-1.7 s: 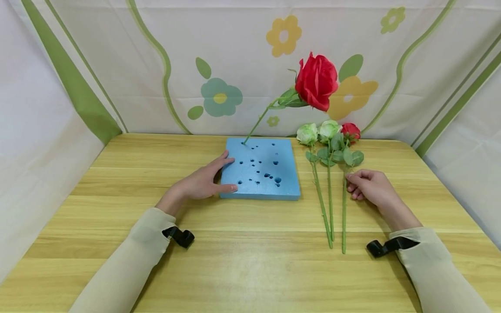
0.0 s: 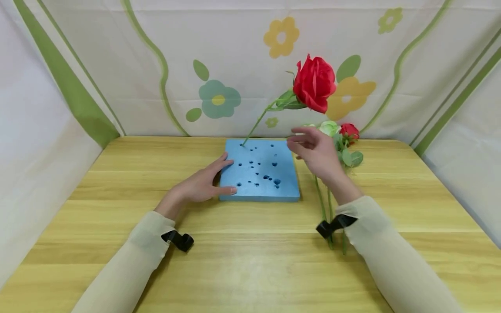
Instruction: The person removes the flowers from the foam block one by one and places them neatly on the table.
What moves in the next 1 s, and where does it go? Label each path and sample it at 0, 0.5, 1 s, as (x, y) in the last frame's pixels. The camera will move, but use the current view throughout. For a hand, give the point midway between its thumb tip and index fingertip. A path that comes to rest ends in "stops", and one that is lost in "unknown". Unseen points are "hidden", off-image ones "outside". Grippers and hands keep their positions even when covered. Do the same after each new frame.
right hand: (290, 136) (259, 114) unknown

